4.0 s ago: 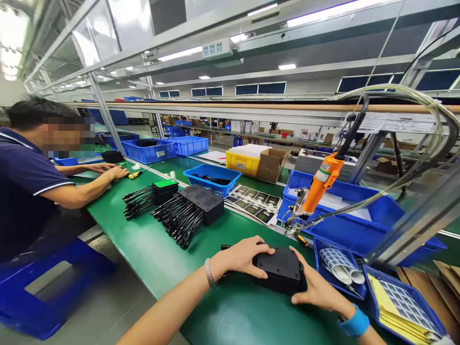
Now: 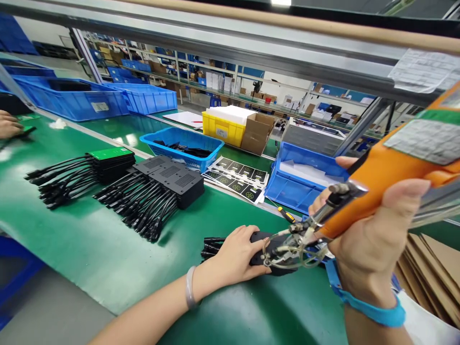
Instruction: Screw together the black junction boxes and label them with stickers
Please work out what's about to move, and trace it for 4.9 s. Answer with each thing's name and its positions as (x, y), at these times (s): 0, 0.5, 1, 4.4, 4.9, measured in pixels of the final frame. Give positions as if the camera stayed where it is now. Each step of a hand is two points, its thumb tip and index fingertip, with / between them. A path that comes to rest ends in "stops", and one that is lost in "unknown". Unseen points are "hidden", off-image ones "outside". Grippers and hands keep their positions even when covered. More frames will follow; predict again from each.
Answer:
orange electric screwdriver: (385, 177) (388, 164) (391, 152) (357, 161) (342, 178)

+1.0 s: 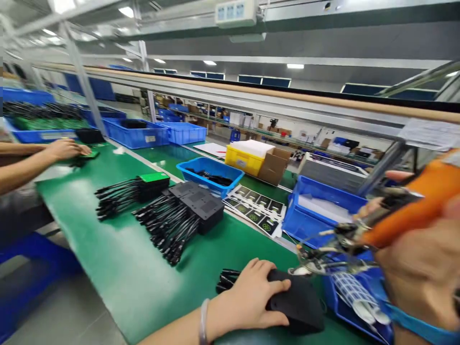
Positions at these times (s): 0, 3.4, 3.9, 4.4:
orange electric screwdriver: (417, 203) (379, 211) (362, 225) outside
black junction box with cables: (295, 295) (295, 295) (295, 295) (266, 244)
right hand: (452, 185)/(394, 182) (377, 227)/(333, 212) (342, 245)/(305, 252) outside/(432, 207)

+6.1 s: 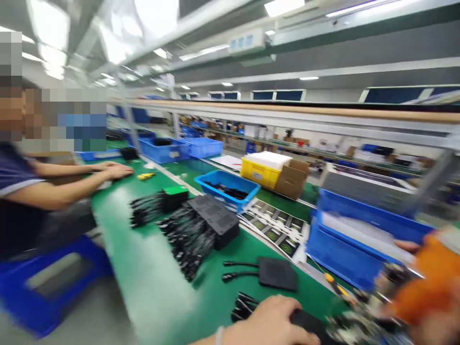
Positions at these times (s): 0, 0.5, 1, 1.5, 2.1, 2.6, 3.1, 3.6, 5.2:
orange electric screwdriver: hidden hidden outside (420, 238) (415, 249) (437, 273) outside hidden (419, 261)

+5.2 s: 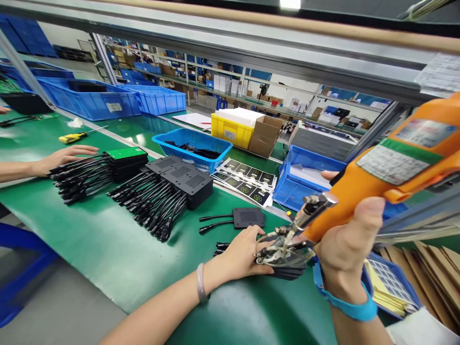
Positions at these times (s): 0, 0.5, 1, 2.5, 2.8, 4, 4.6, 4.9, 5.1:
orange electric screwdriver: (370, 182) (363, 204) (459, 206) hidden (384, 185) (425, 175) (350, 175) (361, 181) (368, 186)
black junction box with cables: (280, 257) (280, 257) (251, 215) stops
right hand: (378, 196)/(321, 189) (352, 227)/(309, 201) outside/(450, 173) unknown

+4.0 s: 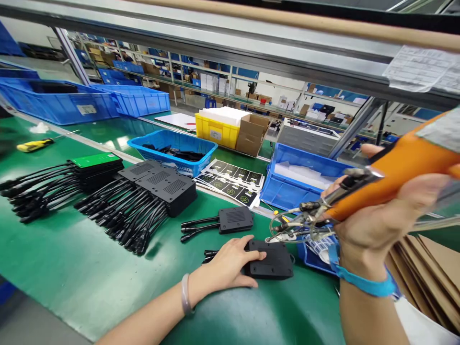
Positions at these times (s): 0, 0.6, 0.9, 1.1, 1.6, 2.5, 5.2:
orange electric screwdriver: (395, 172) (326, 175) (335, 181) (343, 186) (364, 201) (411, 163) (398, 199)
left hand: (256, 293)/(265, 255) (261, 286)/(265, 256) (260, 284)/(266, 257) (260, 283)/(266, 258) (262, 283)/(266, 257) (261, 287)/(267, 255) (252, 265)/(256, 240)
right hand: (434, 175)/(363, 155) (326, 188)/(295, 190) unknown

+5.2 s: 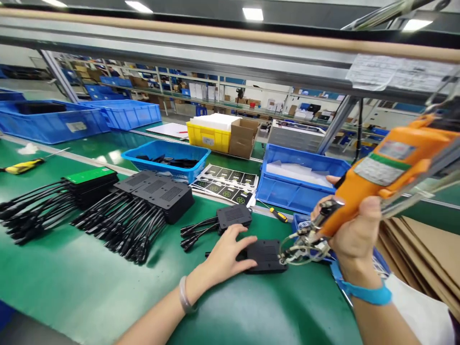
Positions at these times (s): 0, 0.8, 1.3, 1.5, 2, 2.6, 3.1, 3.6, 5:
orange electric screwdriver: (367, 182) (357, 213) (347, 183) (344, 175) (328, 180) (340, 165) (306, 179) (373, 179) (316, 163)
left hand: (252, 262)/(254, 238) (254, 278)/(261, 254) (253, 280)/(262, 254) (252, 279)/(262, 254) (252, 281)/(262, 254) (257, 282)/(264, 253) stops
right hand: (377, 196)/(329, 183) (348, 233)/(318, 214) unknown

